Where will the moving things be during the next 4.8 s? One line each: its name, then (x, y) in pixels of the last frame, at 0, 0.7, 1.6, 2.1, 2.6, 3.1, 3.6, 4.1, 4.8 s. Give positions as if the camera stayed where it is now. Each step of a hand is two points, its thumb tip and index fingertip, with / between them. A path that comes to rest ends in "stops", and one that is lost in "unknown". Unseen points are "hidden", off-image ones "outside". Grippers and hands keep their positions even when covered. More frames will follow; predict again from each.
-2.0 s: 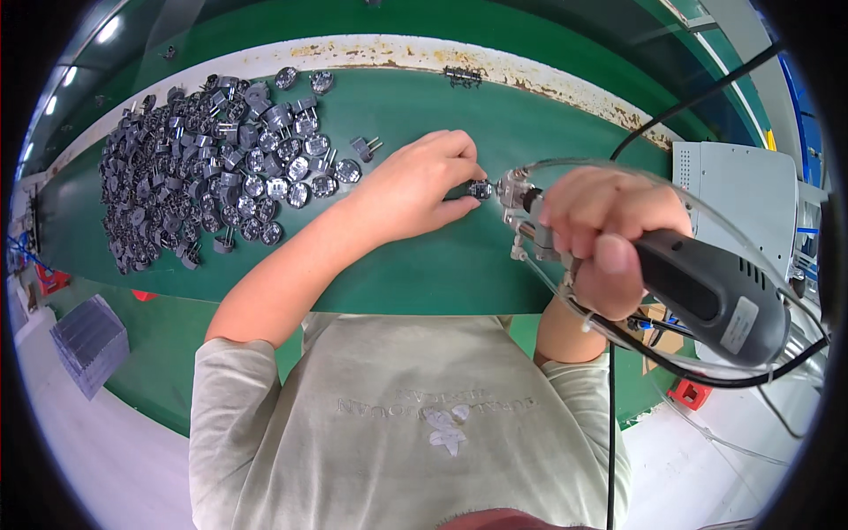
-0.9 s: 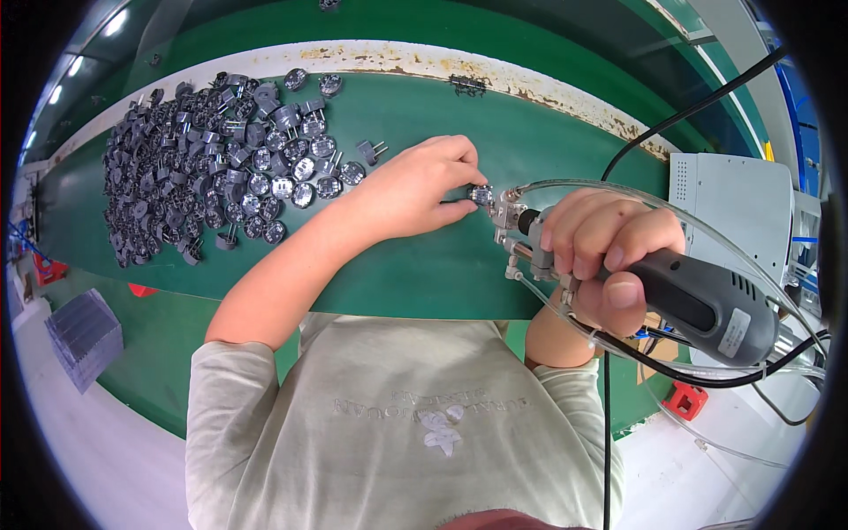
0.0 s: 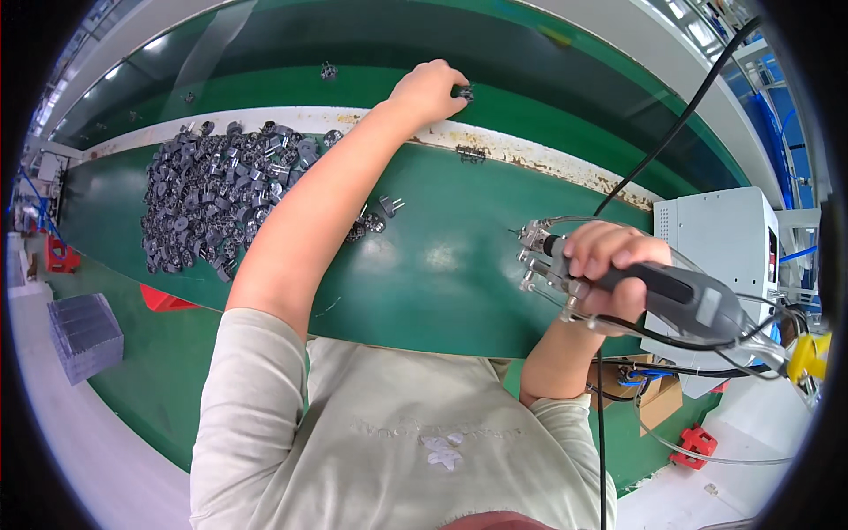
gray electric screwdriver: (669, 291) (666, 301) (657, 307) (651, 310) (640, 298) (635, 298) (629, 297) (615, 291) (631, 304)
round dark gray plug insert: (465, 94) (237, 76) stops
round dark gray plug insert: (388, 207) (474, 239) (479, 252) (483, 264) (475, 256) stops
left hand: (462, 107)/(462, 83) (470, 246)/(474, 230) (465, 251)/(477, 236) (457, 271)/(476, 250) (461, 267)/(472, 247) stops
right hand: (627, 307)/(625, 258) (620, 342)/(619, 276) (612, 349)/(614, 281) (618, 347)/(610, 284) (590, 307)/(594, 275) (587, 309)/(590, 275) (581, 304)/(584, 274) (542, 307)/(566, 272) (568, 318)/(583, 283)

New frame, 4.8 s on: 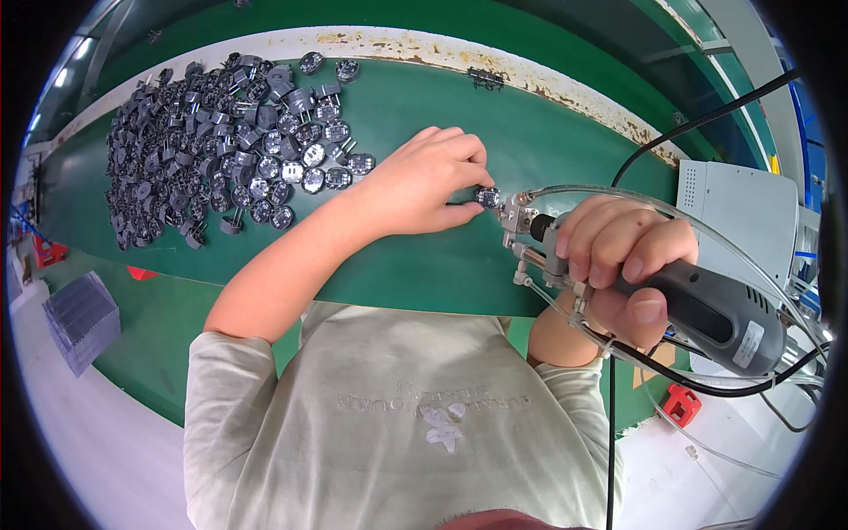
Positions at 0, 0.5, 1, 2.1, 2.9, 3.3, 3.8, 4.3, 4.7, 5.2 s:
gray electric screwdriver: (696, 307) (684, 308) (675, 309) (721, 310) (698, 287) (677, 290) (709, 323) (693, 293) (671, 314) (734, 340)
round dark gray plug insert: (486, 197) (483, 194) (479, 193) (235, 13) stops
round dark gray plug insert: (347, 69) (347, 69) (347, 69) (345, 68) (481, 192) (481, 194) (478, 191) (480, 193) (481, 193) (475, 91)
left hand: (470, 209)/(483, 187) (470, 209)/(483, 187) (471, 211)/(482, 189) (342, 81)/(339, 59) (467, 207)/(477, 181) (469, 204)/(477, 180) (466, 204)/(477, 180) (464, 204)/(477, 182) (465, 203)/(478, 182) (462, 97)/(466, 76)
right hand: (620, 312)/(639, 265) (623, 326)/(625, 273) (600, 322)/(610, 273) (668, 336)/(675, 255) (641, 278)/(640, 242) (565, 253)/(599, 230) (662, 348)/(668, 281) (635, 310)/(629, 261) (565, 292)/(595, 265) (696, 380)/(693, 294)

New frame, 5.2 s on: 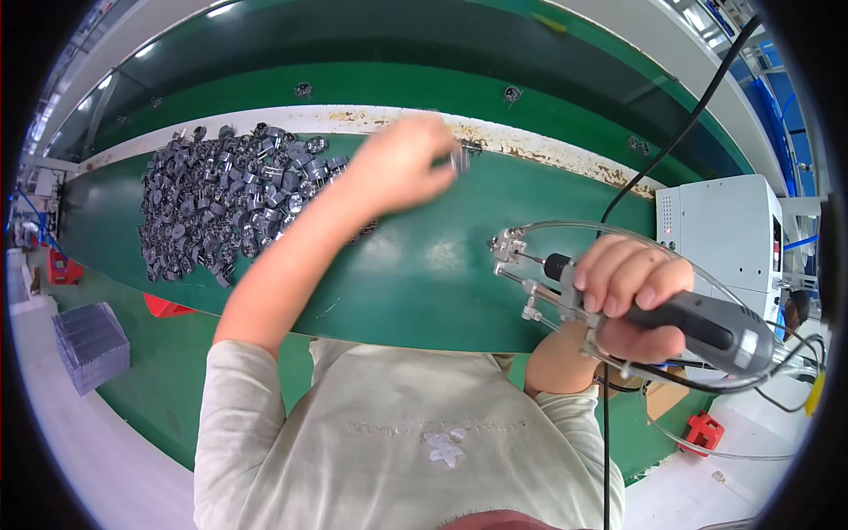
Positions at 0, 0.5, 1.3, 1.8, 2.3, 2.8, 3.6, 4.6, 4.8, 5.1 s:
gray electric screwdriver: (686, 322) (658, 285) (649, 287) (640, 282) (614, 261) (645, 311) (617, 295) (647, 295) (640, 286) (645, 294)
round dark gray plug insert: (458, 159) (252, 55) stops
round dark gray plug insert: (511, 94) (490, 89) (468, 241) (467, 239) (464, 241) (463, 240) (456, 239) (406, 53) stops
round dark gray plug insert: (633, 142) (633, 142) (633, 142) (633, 142) (633, 142) (633, 142) (633, 142) (633, 142) (483, 82) (463, 223)
left hand: (448, 164)/(451, 146) (482, 97)/(497, 83) (462, 259)/(468, 236) (463, 258)/(469, 236) (463, 259)/(467, 239) (461, 257)/(471, 236) (460, 257)/(470, 238) (480, 86)/(502, 65) (479, 103)/(483, 90) (471, 241)/(458, 216)
right hand: (654, 365)/(638, 292) (615, 317)/(605, 251) (594, 300)/(604, 270) (592, 290)/(589, 263) (505, 258)/(536, 246) (598, 338)/(599, 286) (552, 312)/(563, 277) (586, 309)/(618, 233) (561, 290)/(596, 249) (567, 311)/(596, 272)

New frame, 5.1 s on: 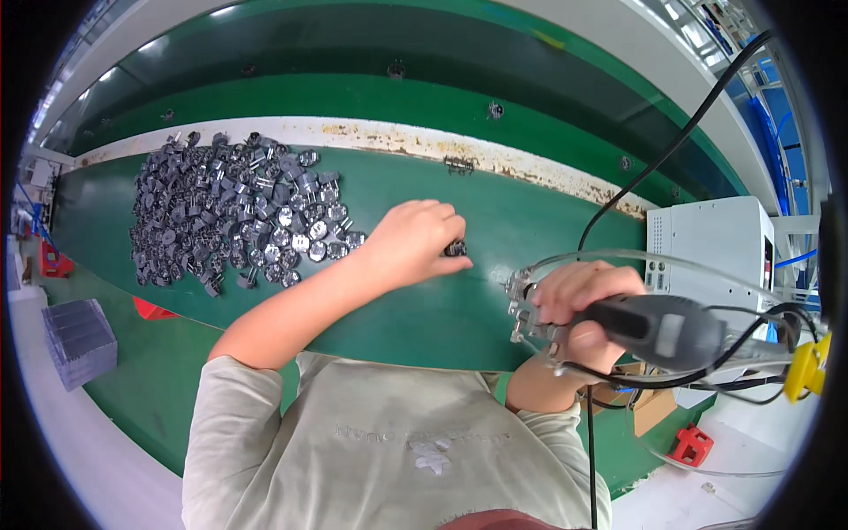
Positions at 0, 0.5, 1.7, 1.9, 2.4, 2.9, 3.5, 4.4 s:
gray electric screwdriver: (633, 325) (623, 324) (626, 323) (632, 352) (614, 328) (611, 330) (581, 344) (646, 320)
round dark gray plug insert: (454, 248) (455, 262) (453, 263) (455, 263) (454, 262) (456, 262) (455, 264) (399, 52)
round dark gray plug insert: (494, 111) (494, 111) (494, 111) (494, 111) (494, 111) hidden hidden (326, 83)
left hand: (462, 260)/(450, 234) (450, 280)/(460, 256) (452, 278)/(460, 255) (450, 276)/(461, 255) (449, 275)/(460, 256) (449, 275)/(462, 256) (449, 275)/(460, 259) (343, 90)/(336, 74)
right hand: (555, 339)/(586, 301) (544, 315)/(577, 295) (555, 322)/(580, 299) (563, 365)/(588, 326) (545, 338)/(566, 305) (543, 340)/(564, 307) (482, 323)/(508, 308) (580, 329)/(599, 287)

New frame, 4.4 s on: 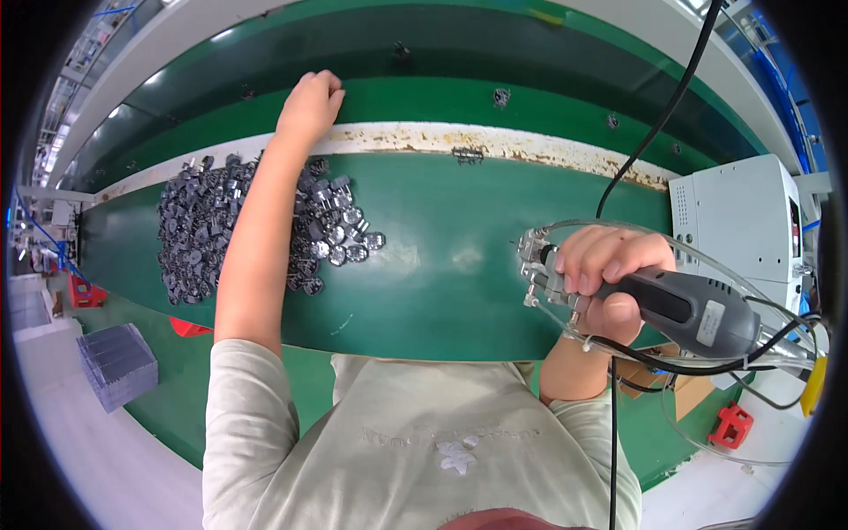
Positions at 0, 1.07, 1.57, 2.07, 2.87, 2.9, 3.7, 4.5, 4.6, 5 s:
gray electric screwdriver: (666, 302) (632, 295) (614, 277) (633, 303) (615, 308) (612, 311) (666, 279) (665, 287) (653, 287) (656, 299)
round dark gray plug insert: (331, 91) (460, 244) (459, 249) (456, 248) (457, 249) (458, 249) (232, 81) stops
round dark gray plug insert: (501, 97) (501, 97) (501, 97) (501, 97) (501, 97) (501, 97) (501, 97) (501, 97) (471, 250) (467, 246)
left hand: (351, 96)/(342, 81) (472, 266)/(478, 242) (472, 266)/(478, 243) (467, 263)/(478, 243) (470, 265)/(479, 245) (470, 266)/(480, 246) (406, 88)/(388, 62) (473, 267)/(482, 239) stops
right hand: (596, 315)/(616, 268) (572, 302)/(582, 269) (506, 277)/(541, 256) (566, 324)/(585, 283) (532, 319)/(560, 286) (528, 318)/(557, 287) (617, 293)/(616, 247) (607, 299)/(615, 264) (596, 302)/(605, 265) (605, 320)/(614, 273)

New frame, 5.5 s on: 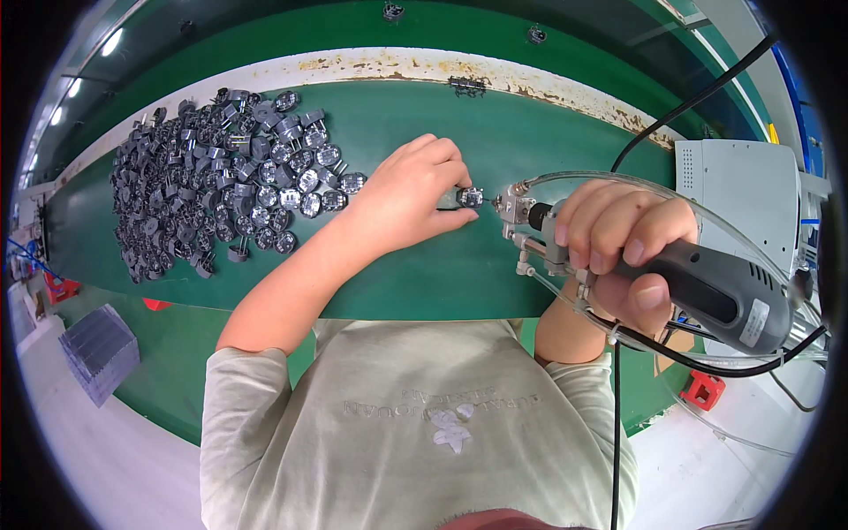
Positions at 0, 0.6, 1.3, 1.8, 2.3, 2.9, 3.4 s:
gray electric screwdriver: (702, 286) (684, 276) (715, 317) (687, 291) (641, 277) (701, 267) (704, 282)
round dark gray plug insert: (469, 196) (463, 199) (457, 203) (456, 197) (456, 203) outside outside
left hand: (457, 213)/(463, 182) (460, 213)/(464, 189) (462, 212)/(469, 186) (459, 210)/(468, 188) (461, 213)/(470, 190) (462, 17)/outside (361, 24)/(328, 3)
right hand: (631, 314)/(641, 249) (620, 282)/(618, 241) (662, 354)/(670, 279) (620, 303)/(616, 257) (508, 274)/(546, 248) (640, 296)/(643, 220) (632, 301)/(648, 230)

